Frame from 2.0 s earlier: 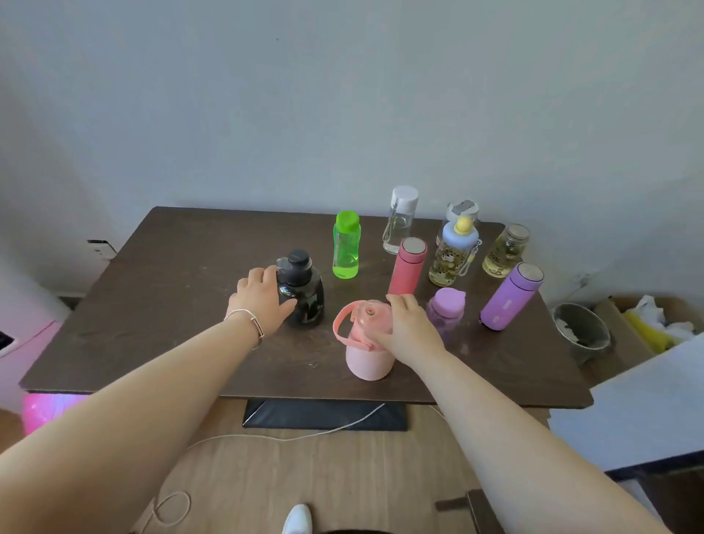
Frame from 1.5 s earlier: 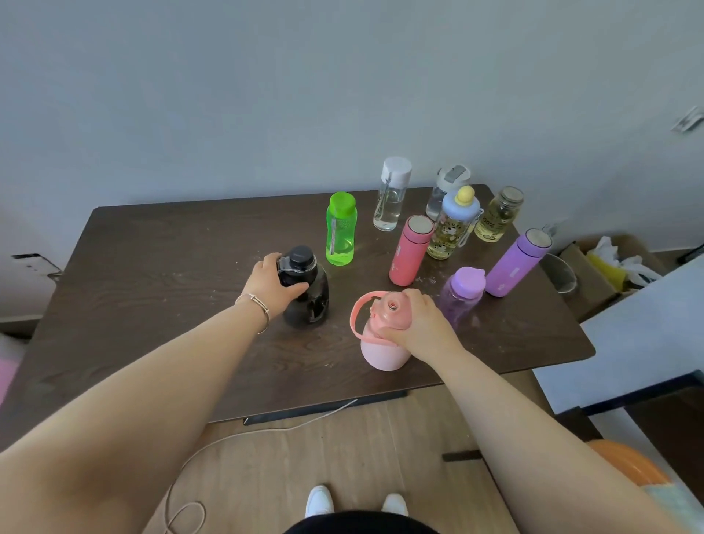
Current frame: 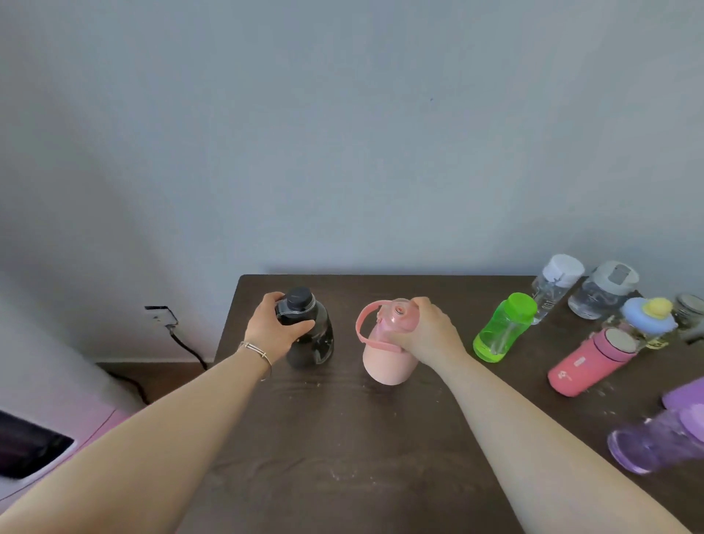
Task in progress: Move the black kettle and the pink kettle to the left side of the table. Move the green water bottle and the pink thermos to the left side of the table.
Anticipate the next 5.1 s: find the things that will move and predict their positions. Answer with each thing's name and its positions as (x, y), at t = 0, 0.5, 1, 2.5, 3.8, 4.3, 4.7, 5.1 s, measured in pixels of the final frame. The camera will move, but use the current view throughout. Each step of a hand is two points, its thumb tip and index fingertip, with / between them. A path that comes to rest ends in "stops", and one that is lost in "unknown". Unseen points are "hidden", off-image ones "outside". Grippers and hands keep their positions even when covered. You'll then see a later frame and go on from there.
black kettle: (307, 329) (281, 287) (279, 274) stops
pink kettle: (391, 342) (347, 293) (331, 277) stops
left hand: (311, 322)/(285, 294) (283, 279)/(262, 260) (281, 264)/(261, 248) (306, 302)/(300, 259) (527, 339)/(510, 293) (524, 332)/(499, 297) (525, 331)/(501, 304) (520, 334)/(493, 306)
right hand: (383, 333)/(407, 308) (337, 280)/(357, 265) (320, 266)/(341, 249) (358, 300)/(374, 263) (600, 360)/(630, 326) (593, 353)/(624, 337) (594, 355)/(622, 345) (588, 353)/(617, 343)

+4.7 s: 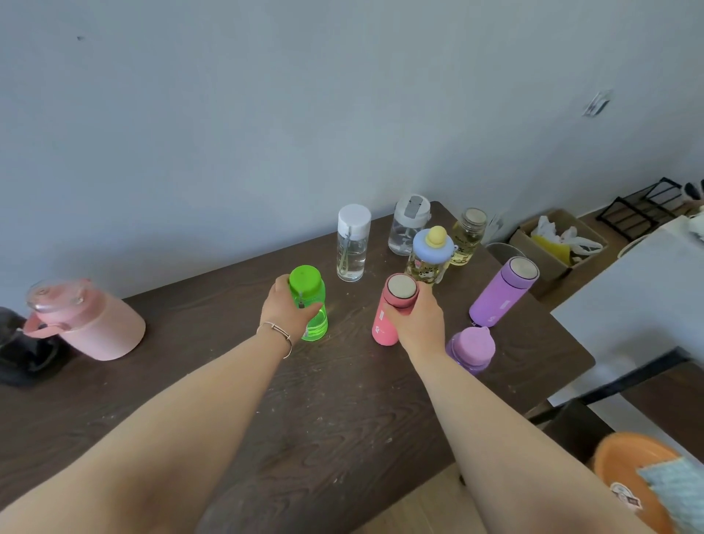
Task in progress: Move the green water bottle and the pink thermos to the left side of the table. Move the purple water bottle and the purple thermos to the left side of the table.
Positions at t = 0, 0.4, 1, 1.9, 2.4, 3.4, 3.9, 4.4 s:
green water bottle: (310, 303) (295, 313) (169, 376) outside outside outside outside outside
pink thermos: (393, 309) (384, 312) (287, 338) (76, 390) (82, 368) stops
left hand: (319, 306)/(293, 282) (307, 315)/(277, 292) (176, 381)/(129, 368) outside outside outside (12, 427)/outside (234, 394)/(215, 334)
right hand: (386, 307)/(411, 286) (375, 311)/(401, 289) (269, 342)/(293, 310) (14, 404)/(57, 358) (26, 379)/(65, 336) (33, 379)/(47, 330) (107, 389)/(118, 339) (306, 372)/(323, 325)

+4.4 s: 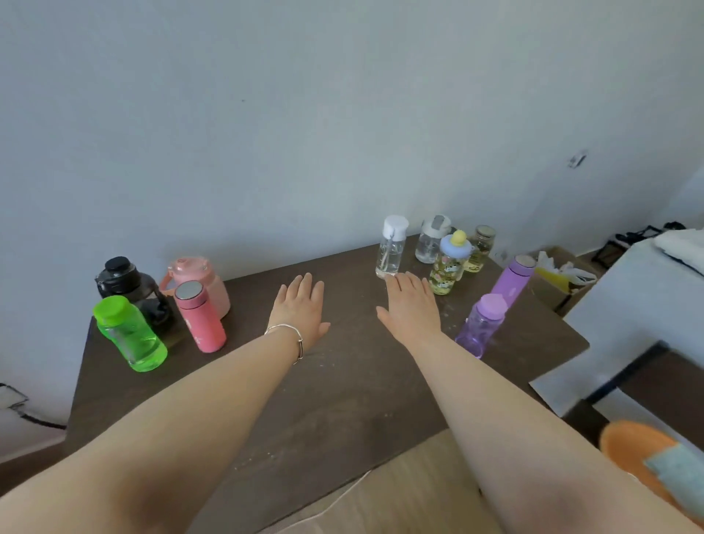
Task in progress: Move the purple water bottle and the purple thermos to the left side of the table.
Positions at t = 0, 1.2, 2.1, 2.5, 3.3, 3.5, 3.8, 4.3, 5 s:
purple water bottle: (482, 324) (469, 335) (468, 333) (466, 329) (363, 340) (298, 362) (187, 386) (130, 382) (140, 374)
purple thermos: (513, 281) (503, 289) (507, 289) (515, 297) (434, 320) (376, 332) (279, 355) (215, 354) (203, 353)
left hand: (328, 320)/(317, 279) (491, 335)/(482, 303) (486, 330)/(478, 299) (492, 328)/(477, 298) (396, 349)/(364, 319) (323, 372)/(289, 341) (192, 402)/(161, 369) (122, 392)/(95, 364) (137, 375)/(108, 353)
right hand: (379, 305)/(390, 276) (514, 276)/(539, 264) (511, 277)/(534, 268) (520, 288)/(542, 277) (442, 325)/(454, 305) (378, 339)/(391, 314) (264, 364)/(284, 335) (186, 363)/(215, 331) (179, 361)/(202, 328)

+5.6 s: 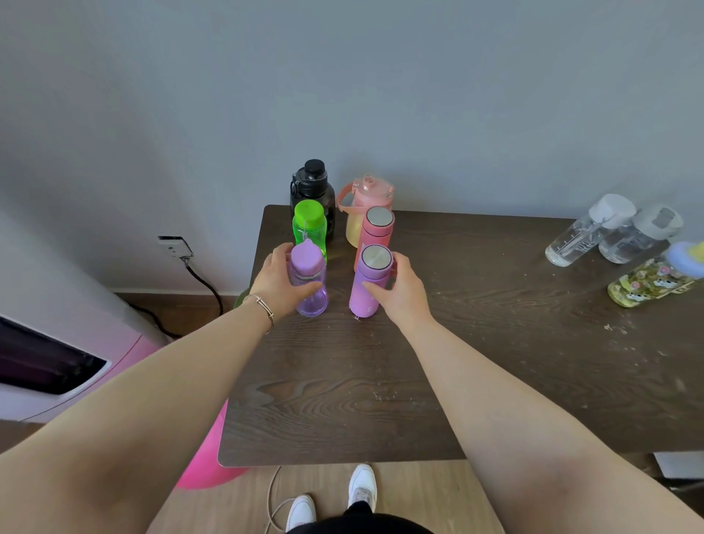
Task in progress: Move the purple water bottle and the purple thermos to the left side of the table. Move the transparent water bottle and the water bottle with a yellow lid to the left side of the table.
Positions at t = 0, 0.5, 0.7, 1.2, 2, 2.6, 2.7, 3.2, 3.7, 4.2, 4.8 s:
transparent water bottle with white cap: (588, 230) (588, 230) (588, 230) (588, 230) (588, 230) (589, 229) (587, 228) (587, 231) (594, 235) (551, 261) (410, 309)
patterned water bottle with yellow and blue lid: (658, 275) (658, 275) (658, 275) (658, 275) (658, 275) (661, 273) (661, 273) (664, 272) (670, 271) (642, 272) (508, 327)
left hand: (320, 287)/(294, 248) (343, 293)/(330, 239) (375, 307)/(373, 255) (511, 325)/(504, 271) (623, 282)/(612, 237) (614, 245)/(580, 222) (611, 245)/(581, 221) (609, 242)/(584, 223) (624, 247)/(596, 228) (589, 274)/(557, 256) (430, 333)/(401, 299)
right hand: (365, 285)/(388, 255) (404, 301)/(429, 260) (441, 316)/(467, 272) (605, 344)/(643, 307) outside (661, 271)/outside (658, 272)/(701, 254) (660, 272)/(700, 254) (665, 271)/(697, 248) (640, 275)/(666, 243) (497, 327)/(535, 293)

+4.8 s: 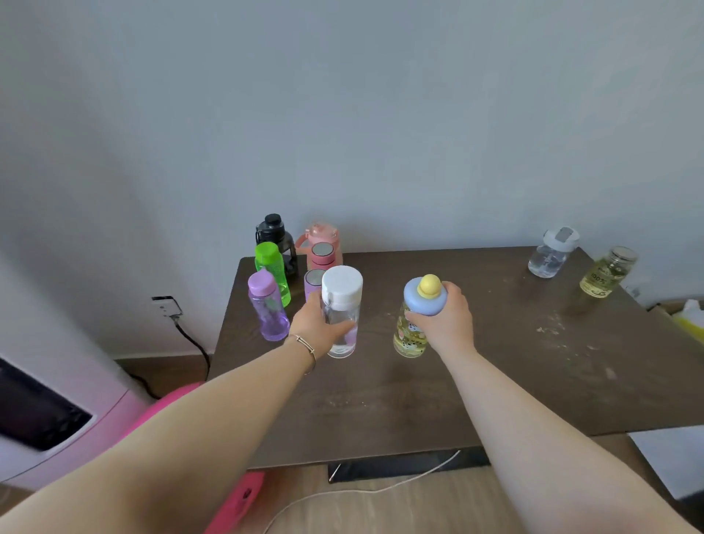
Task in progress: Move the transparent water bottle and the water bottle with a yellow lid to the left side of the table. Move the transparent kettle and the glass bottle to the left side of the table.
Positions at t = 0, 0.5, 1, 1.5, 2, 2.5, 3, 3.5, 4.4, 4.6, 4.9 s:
transparent water bottle with white cap: (342, 312) (262, 338) stops
patterned water bottle with yellow and blue lid: (419, 316) (341, 340) (321, 340) (320, 339) (320, 342) stops
left hand: (352, 323)/(330, 300) (271, 349)/(247, 332) (271, 354)/(249, 336) (272, 356)/(248, 336) (270, 350)/(246, 326) (266, 329)/(252, 293) (364, 310)/(357, 266) (523, 302)/(509, 262) (582, 269)/(566, 237) (574, 268)/(555, 239) (572, 260)/(544, 241)
right hand: (407, 315)/(435, 286) (325, 342)/(354, 307) (303, 346)/(330, 309) (302, 348)/(330, 310) (301, 352)/(332, 312) (314, 338)/(336, 296) (423, 311)/(445, 277) (610, 322)/(631, 292) (651, 287)/(673, 273) (637, 281)/(658, 269) (616, 266)/(640, 254)

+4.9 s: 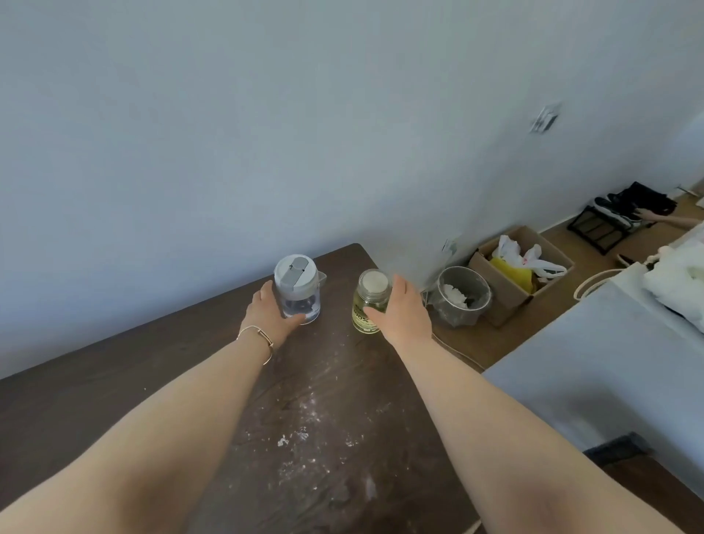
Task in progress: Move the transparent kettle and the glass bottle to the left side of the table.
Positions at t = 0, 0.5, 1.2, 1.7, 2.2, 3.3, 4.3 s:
transparent kettle with grey-white lid: (298, 288) (297, 288) (268, 329) (154, 475) outside outside outside
glass bottle with yellowish liquid: (371, 302) (372, 302) (367, 334) (309, 425) outside outside outside
left hand: (308, 316)/(275, 286) (314, 305)/(286, 282) (283, 357)/(251, 322) (184, 514)/(133, 464) outside outside outside
right hand: (365, 308)/(395, 277) (359, 308)/(382, 281) (348, 347)/(380, 309) (282, 461)/(320, 395) outside outside outside

